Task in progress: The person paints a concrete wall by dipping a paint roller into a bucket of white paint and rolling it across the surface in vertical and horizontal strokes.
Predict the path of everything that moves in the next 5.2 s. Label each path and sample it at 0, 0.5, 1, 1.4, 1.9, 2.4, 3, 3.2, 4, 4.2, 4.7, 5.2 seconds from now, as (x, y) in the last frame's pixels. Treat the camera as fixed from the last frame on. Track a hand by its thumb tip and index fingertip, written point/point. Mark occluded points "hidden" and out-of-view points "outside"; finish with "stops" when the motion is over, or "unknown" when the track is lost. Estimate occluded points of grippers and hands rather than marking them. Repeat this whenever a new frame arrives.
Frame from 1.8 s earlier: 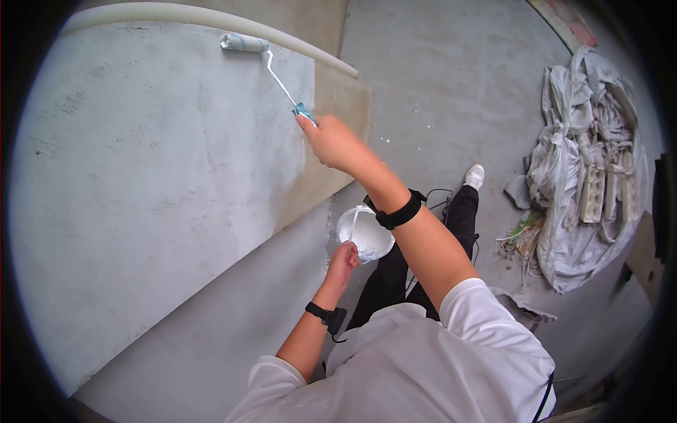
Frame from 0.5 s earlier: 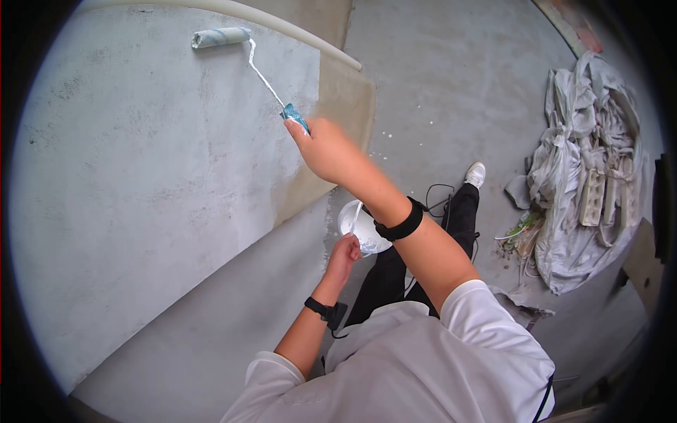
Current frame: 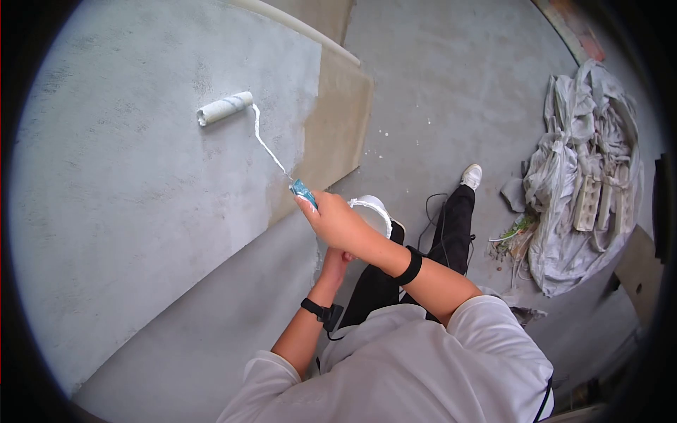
paint roller with blue handle: (257, 134) (218, 89) hidden hidden (61, 97) hidden (54, 99) hidden hidden hidden hidden hidden
small white paint bucket: (368, 219) (367, 228) (368, 225) (370, 176) (335, 98) (365, 89) (381, 130) (379, 221) (333, 349) (334, 348) (345, 361) (348, 358)
left hand: (344, 234)/(349, 240) (345, 225)/(352, 238) (328, 208)/(342, 229) (331, 133)/(342, 158) (319, 54)/(325, 83) (312, 39)/(326, 60) (314, 115)/(343, 141) (330, 190)/(356, 215) (305, 337)/(323, 334) (313, 340)/(329, 339) (318, 353)/(335, 354) (315, 352)/(334, 352)
right hand: (298, 198)/(318, 213) (295, 164)/(328, 189) unknown

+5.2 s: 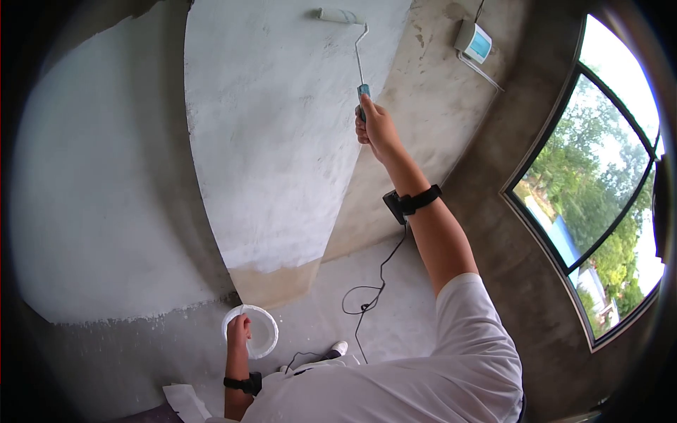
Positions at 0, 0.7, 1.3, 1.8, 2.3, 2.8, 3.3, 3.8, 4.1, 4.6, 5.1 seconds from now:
paint roller with blue handle: (357, 44) (341, 129) (313, 63) (290, 2) (289, 113) (270, 121) (261, 118) (278, 163) (272, 173) (246, 175) (265, 172)
small white paint bucket: (251, 332) (247, 327) (243, 333) (237, 335) (236, 332) (237, 332) (227, 332) (226, 336) (233, 330) (232, 321) (192, 306)
left hand: (243, 314)/(248, 324) (243, 311)/(246, 319) (240, 315)/(244, 323) (233, 316)/(236, 325) (232, 315)/(236, 323) (233, 314)/(237, 322) (225, 317)/(228, 324) (218, 321)/(222, 329) (214, 317)/(220, 327) (207, 311)/(213, 321) (186, 294)/(188, 302)
right hand: (365, 96)/(362, 117) (348, 177)/(349, 195) (337, 121)/(339, 143) (299, 54)/(302, 79) (293, 169)/(295, 191) (282, 181)/(286, 199) (268, 175)/(274, 192) (294, 211)/(298, 224) (295, 222)/(298, 234) (273, 233)/(277, 244) (266, 235)/(265, 250)

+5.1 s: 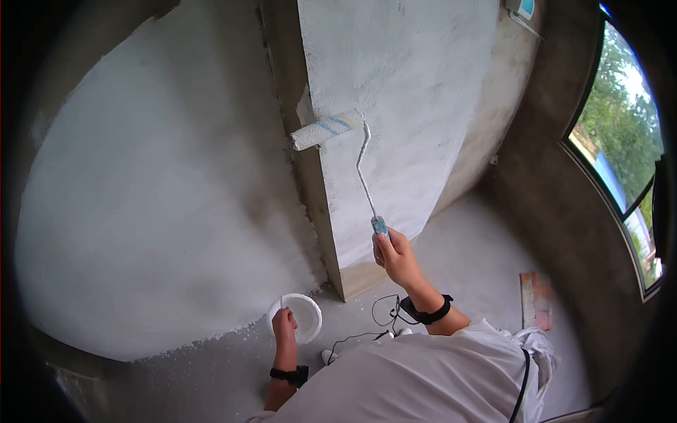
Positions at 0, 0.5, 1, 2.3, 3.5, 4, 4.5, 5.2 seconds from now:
paint roller with blue handle: (359, 165) (392, 157) (386, 188) (375, 168) (367, 174) (363, 194) (364, 178) (362, 216)
small white paint bucket: (295, 318) (299, 326) (315, 312) (311, 318) (321, 314) stops
right hand: (377, 233)/(378, 248) (406, 230)/(403, 248) (405, 245)/(404, 255) (390, 232)/(390, 242) (389, 225)/(384, 240) (384, 241)/(382, 254) (382, 229)/(381, 243) (381, 254)/(381, 266)

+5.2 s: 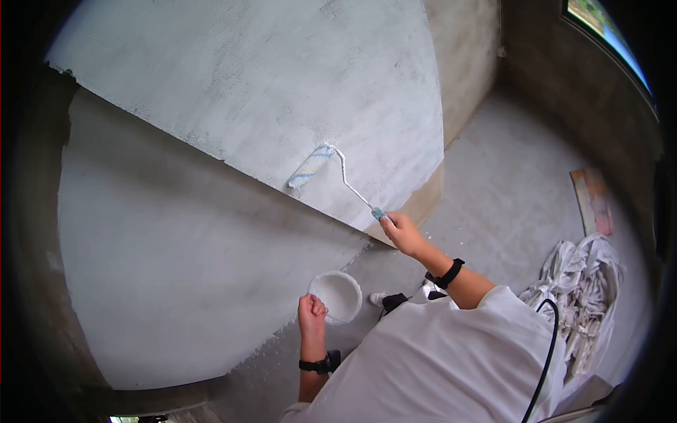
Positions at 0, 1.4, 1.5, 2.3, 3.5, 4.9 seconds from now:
paint roller with blue handle: (345, 181) (330, 145) (323, 137) (347, 170) (382, 130) (396, 124)
small white paint bucket: (335, 297) (347, 292) (347, 293) (345, 296) (344, 298) (351, 293)
right hand: (380, 218)/(387, 229) (373, 191)/(379, 205) (370, 184)/(377, 201) (382, 206)/(387, 217) (411, 175)/(415, 191) (425, 164)/(427, 183)

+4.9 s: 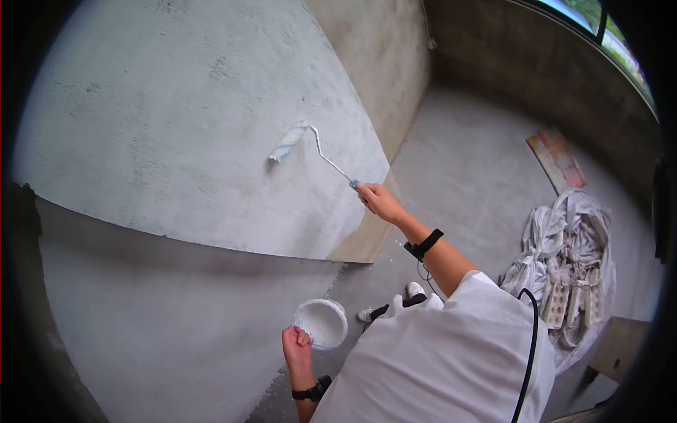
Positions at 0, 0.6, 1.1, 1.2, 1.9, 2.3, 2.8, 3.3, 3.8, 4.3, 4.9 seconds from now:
paint roller with blue handle: (320, 153) (319, 101) (339, 183) (344, 197) (253, 161) (271, 178) (269, 185) (232, 163) (283, 169) (212, 60) (123, 45)
small white paint bucket: (320, 324) (320, 325) (322, 321) (322, 321) (315, 326) (312, 328) (318, 338) (319, 323) (330, 270) (339, 264) (310, 277)
left hand: (289, 326)/(297, 332) (289, 327)/(296, 333) (290, 324)/(298, 329) (290, 324)/(297, 329) (290, 327)/(296, 332) (299, 328)/(305, 333) (308, 331)/(314, 334) (309, 312)/(317, 316) (312, 273)/(320, 278) (315, 261)/(322, 265) (291, 270)/(298, 274)
right hand: (357, 185)/(365, 203) (350, 146)/(354, 169) (368, 212)/(375, 231) (371, 224)/(377, 240) (296, 193)/(307, 209) (294, 205)/(302, 218) (299, 209)/(308, 222) (273, 184)/(286, 195) (321, 173)/(336, 179) (262, 70)/(280, 83) (169, 18)/(199, 19)

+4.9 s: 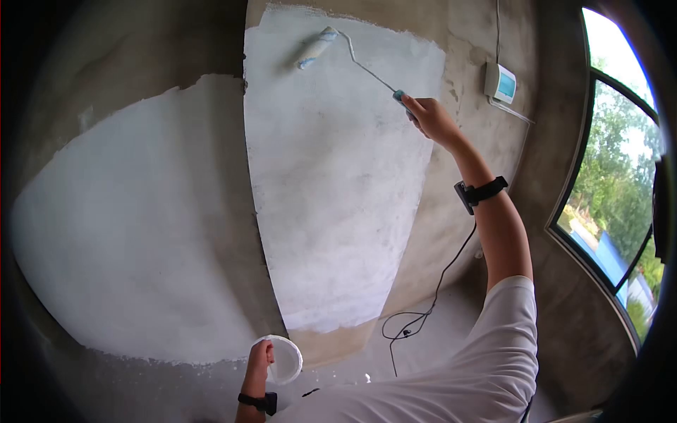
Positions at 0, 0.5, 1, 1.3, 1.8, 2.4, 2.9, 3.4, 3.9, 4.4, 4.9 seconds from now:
paint roller with blue handle: (354, 60) (332, 35) (285, 14) (299, 19) (309, 15) (276, 17) (271, 32) (265, 42) (260, 47) (257, 42) (251, 42)
small white paint bucket: (278, 360) (266, 356) (268, 361) (266, 367) (257, 373) (249, 374) (249, 378) (248, 382) (246, 387) (247, 389) (243, 392)
left hand: (268, 342)/(270, 349) (257, 335)/(259, 343) (257, 340)/(259, 348) (254, 344)/(257, 352) (249, 351)/(251, 359) (245, 357)/(247, 364) unknown
right hand: (403, 94)/(413, 122) (392, 55)/(420, 78) (345, 26)/(384, 45) (360, 34)/(399, 57) (357, 67)/(366, 102) (279, 71)/(278, 104) (277, 90)/(277, 124) (273, 101)/(272, 137) (268, 108)/(267, 143) (267, 103)/(265, 139) (261, 101)/(260, 137)

